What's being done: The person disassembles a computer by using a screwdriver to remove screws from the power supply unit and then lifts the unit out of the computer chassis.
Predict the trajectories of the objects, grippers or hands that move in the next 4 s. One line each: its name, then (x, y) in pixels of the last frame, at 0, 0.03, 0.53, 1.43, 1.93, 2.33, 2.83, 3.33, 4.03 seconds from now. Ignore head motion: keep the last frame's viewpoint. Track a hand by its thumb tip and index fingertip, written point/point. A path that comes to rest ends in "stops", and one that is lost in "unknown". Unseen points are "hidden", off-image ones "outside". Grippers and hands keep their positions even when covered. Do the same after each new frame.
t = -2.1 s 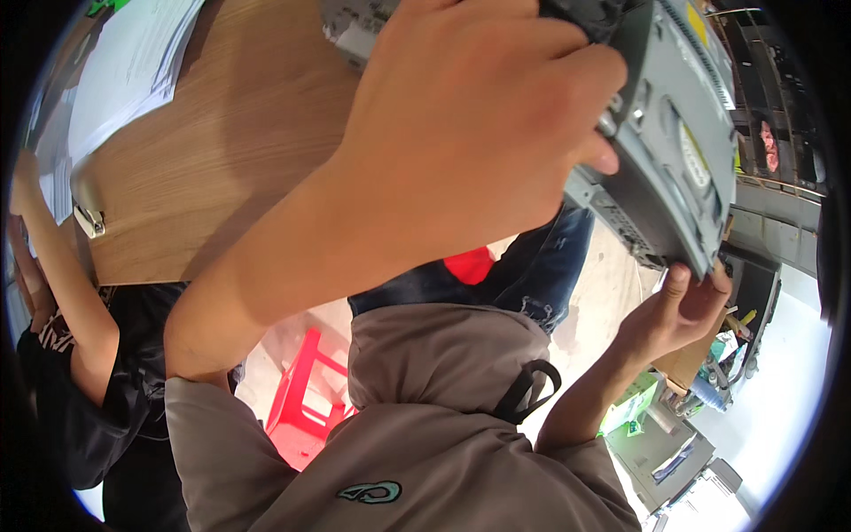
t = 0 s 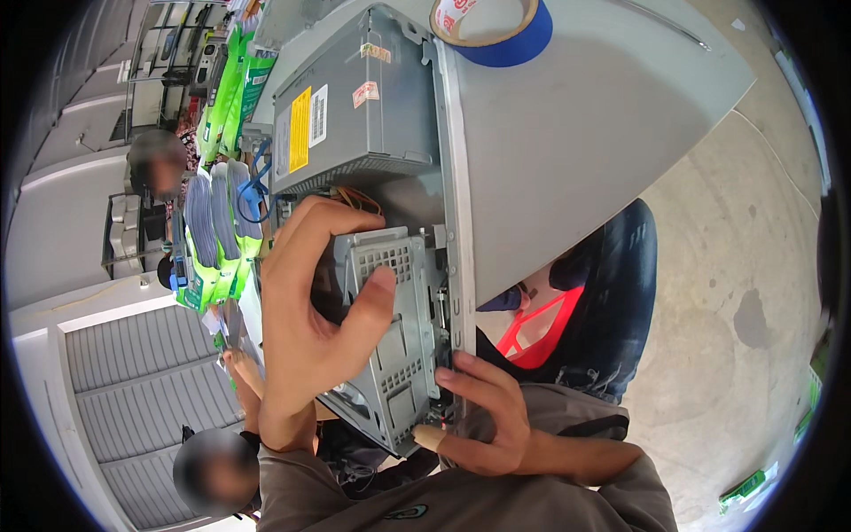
grey metal drive cage with optical drive: (379, 332) (379, 333) (364, 332) (290, 339) (207, 381) (194, 400) (214, 404) (303, 398) (336, 338)
left hand: (381, 280)/(370, 232) (381, 279)/(370, 231) (348, 269)/(346, 222) (201, 205)/(294, 209) (103, 334)/(127, 341) (111, 333)/(115, 349) (112, 375)/(132, 385) (112, 362)/(181, 320) (326, 184)/(313, 206)
right hand: (428, 437)/(426, 427) (428, 438)/(425, 427) (431, 442)/(408, 428) (338, 477)/(312, 453) (249, 521)/(217, 500) outside/(221, 510) (297, 471)/(253, 458) (352, 447)/(354, 405) (373, 453)/(380, 419)

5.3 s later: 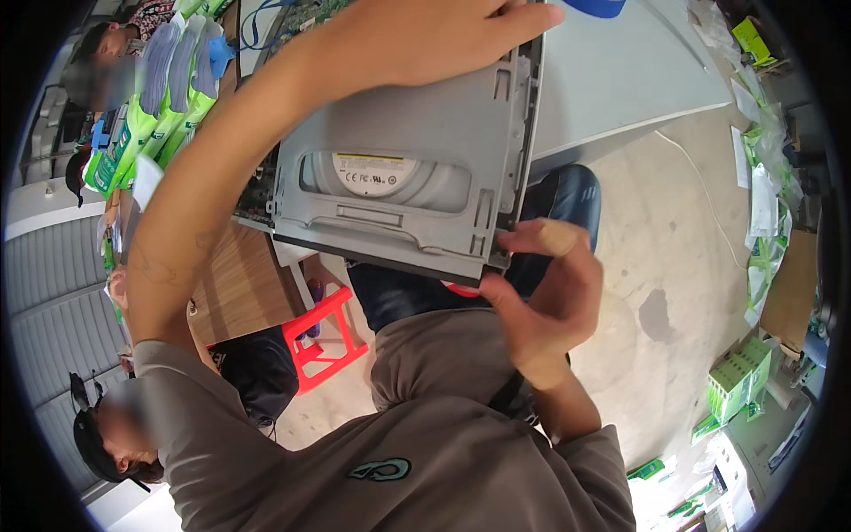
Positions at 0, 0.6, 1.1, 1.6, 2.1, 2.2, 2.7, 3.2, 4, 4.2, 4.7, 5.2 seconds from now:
grey metal drive cage with optical drive: (399, 153) (420, 143) (448, 131) (439, 136) (474, 127) (474, 130) (454, 142) (428, 143) (420, 147) (417, 145) (411, 147) (423, 158)
left hand: (561, 24)/(499, 43) (557, 24)/(514, 39) (537, 26)/(507, 49) (511, 46)/(496, 51) (559, 26)/(492, 60) (559, 26)/(492, 61) (550, 35)/(486, 66) (494, 23)/(472, 59) (508, 30)/(482, 51) (509, 28)/(477, 52) (510, 36)/(476, 53) (522, 30)/(504, 40)
right hand: (464, 284)/(529, 229) (469, 295)/(520, 272) (478, 304)/(496, 277) (472, 322)/(482, 299) (504, 309)/(505, 291) (502, 310)/(503, 293) (471, 321)/(486, 304) (469, 313)/(486, 290) (464, 303)/(497, 284) (462, 302)/(498, 284) (470, 293)/(511, 281) (495, 282)/(544, 274)

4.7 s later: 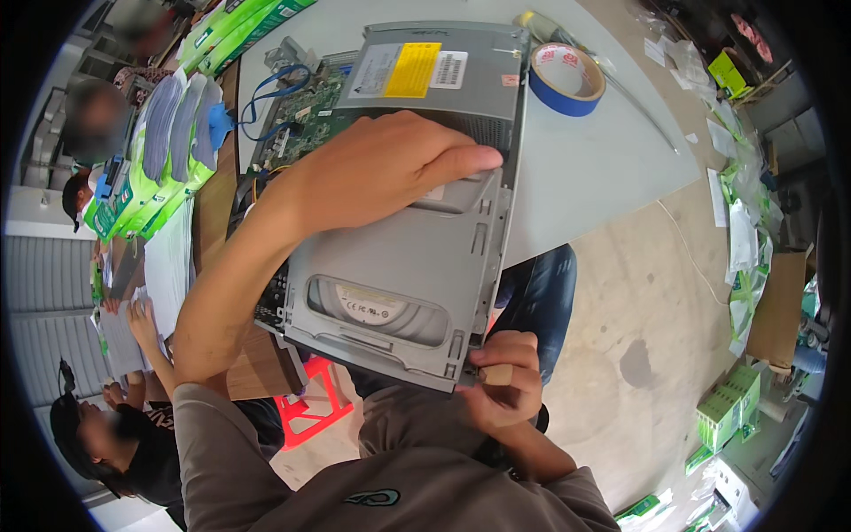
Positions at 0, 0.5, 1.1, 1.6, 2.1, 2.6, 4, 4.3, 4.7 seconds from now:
grey metal drive cage with optical drive: (392, 266) (403, 271) (395, 254) (400, 262) (431, 266) (440, 264) (470, 254) (367, 283) (391, 302)
left hand: (480, 164)/(451, 171) (490, 166)/(475, 162) (321, 192)/(343, 148) (270, 190)/(323, 155) (319, 179)/(369, 167) (335, 158)/(377, 138) (315, 226)/(316, 197) (297, 298)/(287, 279) (310, 338)/(296, 299)
right hand: (444, 380)/(477, 374) (465, 372)/(506, 366) (419, 385)/(567, 290) (454, 378)/(603, 346) (483, 371)/(581, 357) (504, 384)/(564, 388) (458, 387)/(534, 395) (476, 391)/(530, 366) (503, 374)/(567, 340)

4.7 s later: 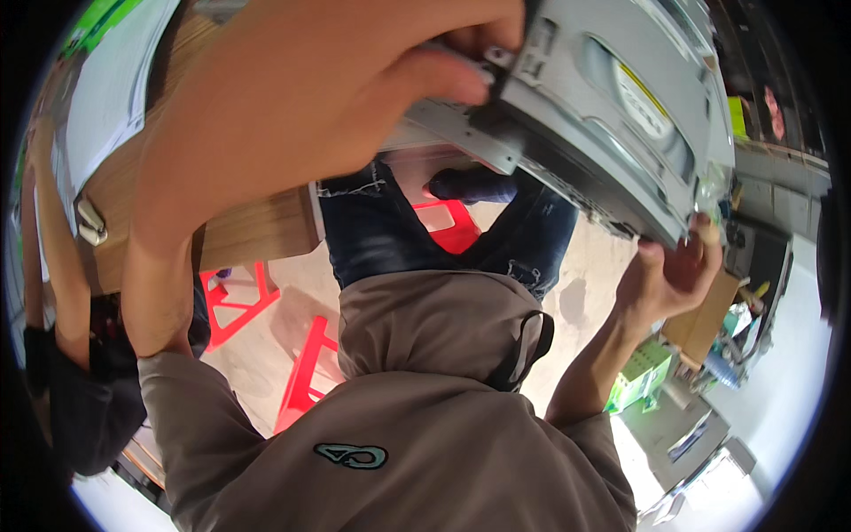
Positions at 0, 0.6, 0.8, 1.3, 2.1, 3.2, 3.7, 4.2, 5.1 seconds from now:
grey metal drive cage with optical drive: (612, 113) (596, 112) (588, 115) (596, 120) (575, 60) (583, 78) (592, 71) (599, 75) (632, 46)
left hand: (507, 109)/(468, 46) (459, 98)/(483, 21) (445, 96)/(458, 15) (444, 95)/(442, 14) (409, 136)/(395, 49) (466, 163)/(447, 72) (475, 147)/(469, 59) (475, 156)/(471, 71) (516, 175)/(502, 57)
right hand: (640, 241)/(703, 219) (640, 218)/(683, 200) (651, 212)/(684, 194) (647, 212)/(675, 200) (610, 215)/(639, 206) (572, 255)/(628, 220) (586, 240)/(641, 218) (596, 238)/(646, 218) (711, 250)/(723, 198)

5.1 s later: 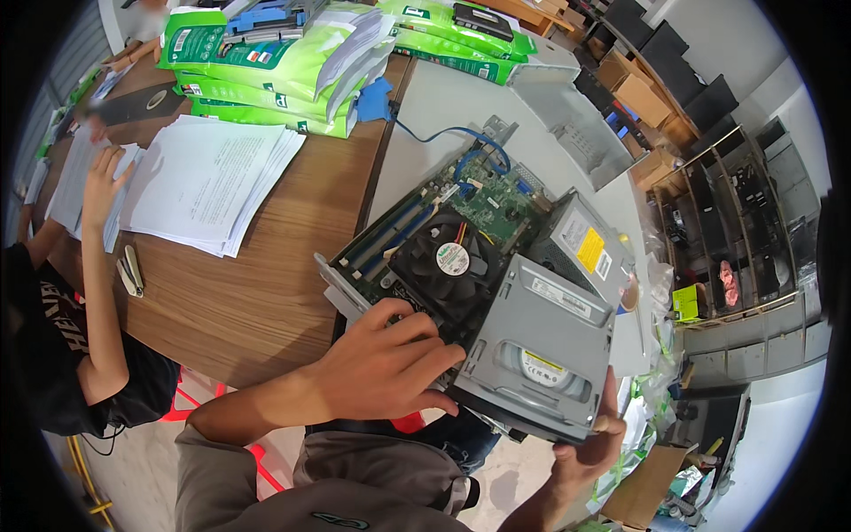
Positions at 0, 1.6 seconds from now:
grey metal drive cage with optical drive: (536, 346) (692, 314)
open computer chassis with power supply: (489, 259) (430, 246)
left hand: (451, 410)/(459, 356) (546, 252)/(546, 225)
right hand: (558, 452)/(590, 419) (756, 353)/(742, 332)

